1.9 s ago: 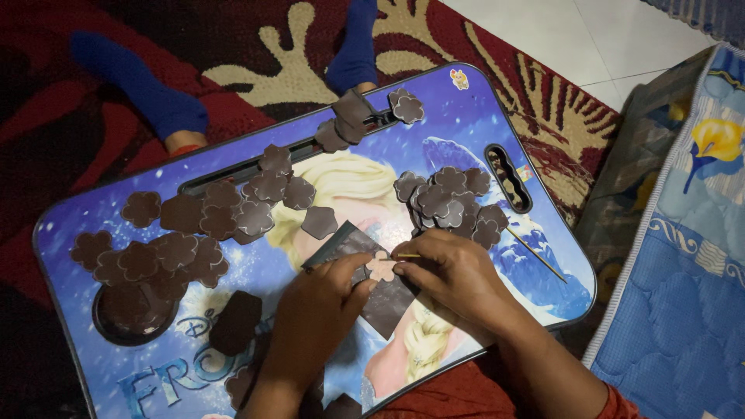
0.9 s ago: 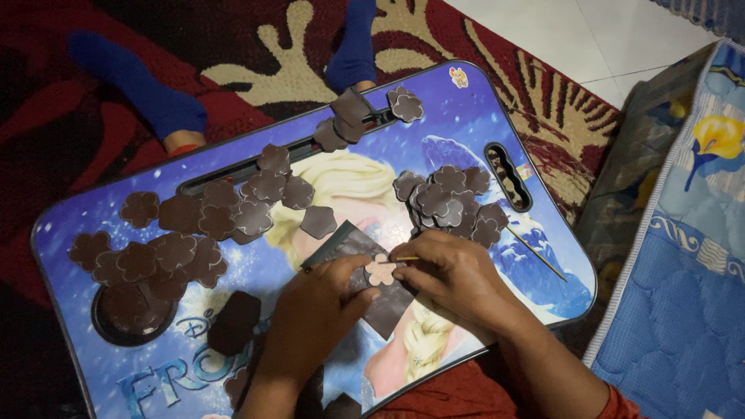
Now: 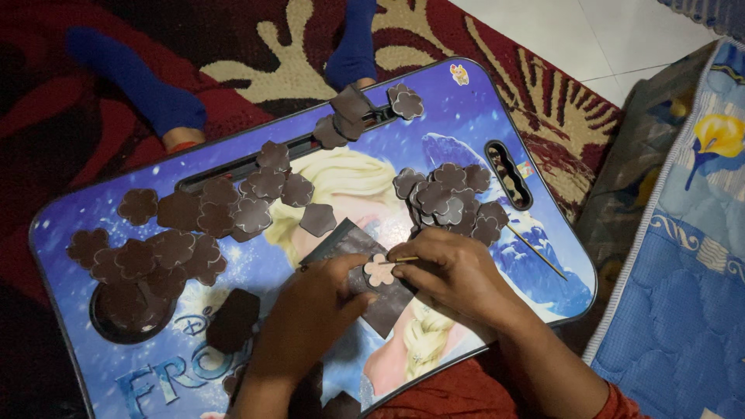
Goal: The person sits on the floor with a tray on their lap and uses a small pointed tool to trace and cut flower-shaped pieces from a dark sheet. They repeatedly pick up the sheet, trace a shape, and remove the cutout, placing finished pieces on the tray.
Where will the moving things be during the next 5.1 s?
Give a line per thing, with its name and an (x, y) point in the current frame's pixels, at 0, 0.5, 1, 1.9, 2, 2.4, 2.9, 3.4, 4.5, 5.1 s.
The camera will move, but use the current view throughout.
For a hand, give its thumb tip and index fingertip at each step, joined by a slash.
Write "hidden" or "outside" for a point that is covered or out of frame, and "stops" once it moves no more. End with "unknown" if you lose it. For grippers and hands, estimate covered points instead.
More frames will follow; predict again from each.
left hand: (372, 300)/(363, 260) (371, 301)/(363, 267) (373, 301)/(363, 271) stops

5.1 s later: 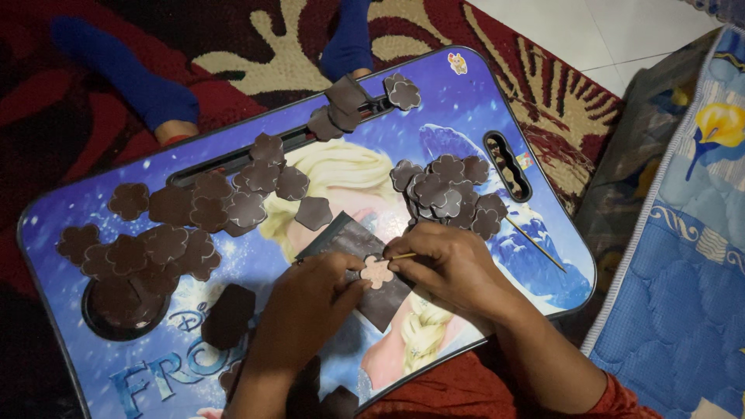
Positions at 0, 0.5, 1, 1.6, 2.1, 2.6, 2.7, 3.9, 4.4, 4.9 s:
left hand: (364, 286)/(356, 267) (363, 286)/(356, 268) (364, 286)/(356, 267) (364, 286)/(355, 268) (364, 284)/(353, 268) (364, 282)/(354, 268) (364, 282)/(355, 267) (360, 300)/(370, 276) (413, 319)/(380, 294) (413, 313)/(376, 287)
right hand: (396, 267)/(393, 254) (395, 271)/(392, 257) (397, 267)/(392, 255) (403, 271)/(393, 254) (403, 270)/(393, 253) (401, 270)/(392, 253) (401, 271)/(391, 252) (407, 261)/(396, 249) (396, 267)/(385, 265) (389, 271)/(382, 273)

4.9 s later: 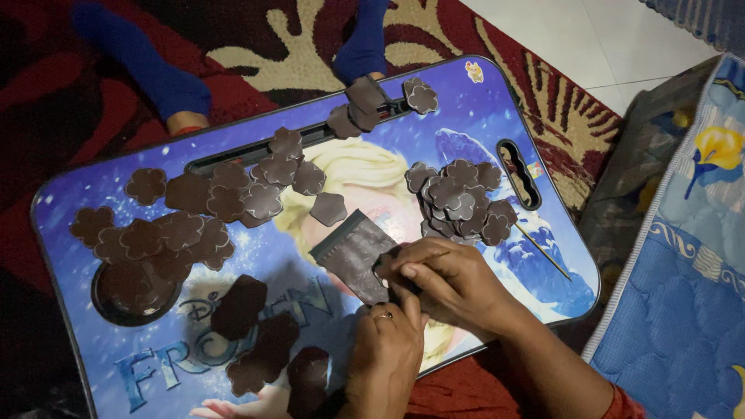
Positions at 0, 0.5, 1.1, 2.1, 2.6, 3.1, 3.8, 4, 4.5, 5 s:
thin pointed tracing tool: (417, 260) (423, 257) (423, 256) (421, 243) (427, 240) (425, 241) (429, 243) (429, 251) (430, 272) (440, 270)
left hand: (423, 314)/(388, 286) (422, 313)/(386, 284) (426, 312)/(389, 283) (424, 311)/(389, 272) (426, 315)/(390, 274) (425, 316)/(390, 274) (427, 315)/(397, 272) (422, 316)/(397, 289) (418, 315)/(398, 281) (420, 320)/(401, 266)
right hand: (406, 270)/(398, 272) (405, 268)/(396, 270) (406, 269)/(399, 274) (410, 248)/(396, 251) (413, 246)/(398, 249) (411, 246)/(398, 246) (420, 247)/(405, 248) (420, 265)/(413, 256) (424, 271)/(420, 265) (432, 272)/(427, 264)

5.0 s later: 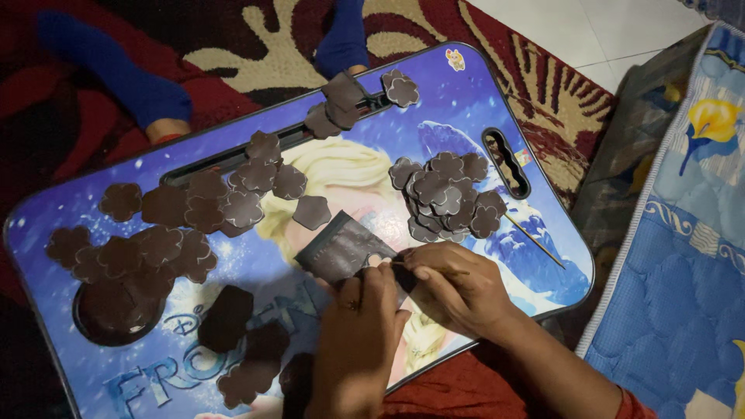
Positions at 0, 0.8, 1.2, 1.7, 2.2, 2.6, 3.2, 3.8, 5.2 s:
thin pointed tracing tool: (426, 268) (425, 265) (429, 268) (421, 280) (429, 275) (422, 282) (411, 297) (431, 287) (420, 289)
left hand: (410, 320)/(387, 265) (405, 318)/(384, 265) (395, 305)/(385, 266) (382, 294)/(386, 267) (379, 296)/(385, 266) (385, 289)/(385, 269) (381, 295)/(384, 270) (381, 291)/(385, 269) (374, 289)/(384, 270)
right hand: (418, 270)/(413, 262) (414, 265)/(408, 257) (424, 268)/(419, 262) (419, 284)/(416, 275) (419, 280)/(422, 271) (418, 286)/(415, 276) (412, 301)/(409, 292) (420, 288)/(418, 279) (408, 295)/(403, 288)

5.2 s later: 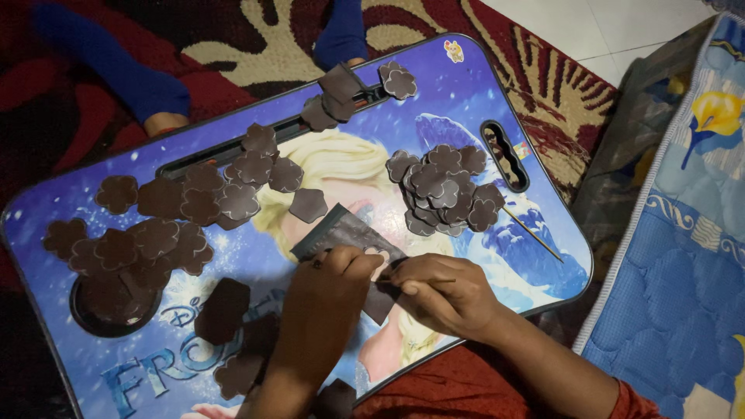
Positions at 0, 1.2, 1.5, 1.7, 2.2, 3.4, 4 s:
thin pointed tracing tool: (417, 280) (410, 274) (406, 275) (407, 275) (449, 253) (415, 246) hidden
pink flower template: (377, 260) (375, 256) (375, 256) (375, 257) (375, 260) (322, 225) (331, 227)
brown piece with traced flower: hidden hidden hidden hidden (378, 263) (368, 248) (364, 250)
left hand: (369, 281)/(379, 261) (363, 270)/(369, 249) (362, 275)/(368, 254) (364, 276)/(369, 255) (382, 285)/(372, 243) (311, 230)/(303, 208) (320, 232)/(315, 212)
right hand: (404, 287)/(400, 280) (398, 278)/(391, 270) (389, 278)/(386, 271) (392, 277)/(388, 270) (455, 251)/(435, 254) (415, 250)/(401, 238) (374, 267)/(371, 226)

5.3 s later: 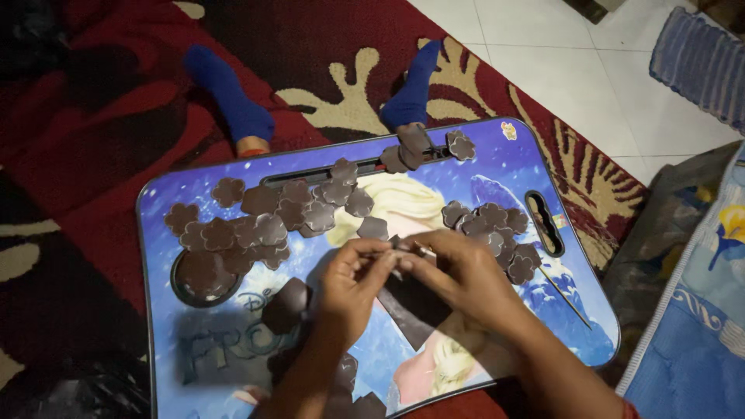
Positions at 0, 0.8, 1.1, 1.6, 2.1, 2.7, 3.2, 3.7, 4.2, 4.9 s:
thin pointed tracing tool: (421, 251) (434, 314) (434, 315) (431, 314) (433, 315) (435, 311) (441, 305) (434, 318) (431, 325) (414, 287)
pink flower template: (393, 261) hidden hidden hidden hidden hidden hidden hidden hidden (403, 299)
dark brown polygon piece: (286, 306) (296, 306) (300, 289) hidden hidden (263, 317) stops
small brown pentagon piece: hidden hidden hidden hidden hidden hidden (410, 274) (416, 276) (409, 286) (395, 293)
left hand: (390, 258)/(391, 247) (376, 394)/(340, 347) (378, 355)/(349, 308) (315, 288)/(303, 272) (294, 293)/(284, 280) (357, 306)/(351, 292) (402, 307)/(394, 267) (408, 295)/(406, 261) (410, 304)/(404, 273) (388, 310)/(382, 277)
right hand: (408, 264)/(408, 243) (434, 321)/(433, 309) (432, 320)/(432, 308) (429, 318)/(430, 309) (430, 317)/(430, 309) (434, 316)/(430, 300) (438, 314)/(436, 292) (429, 330)/(434, 305) (435, 335)/(431, 308) (411, 305)/(410, 278)

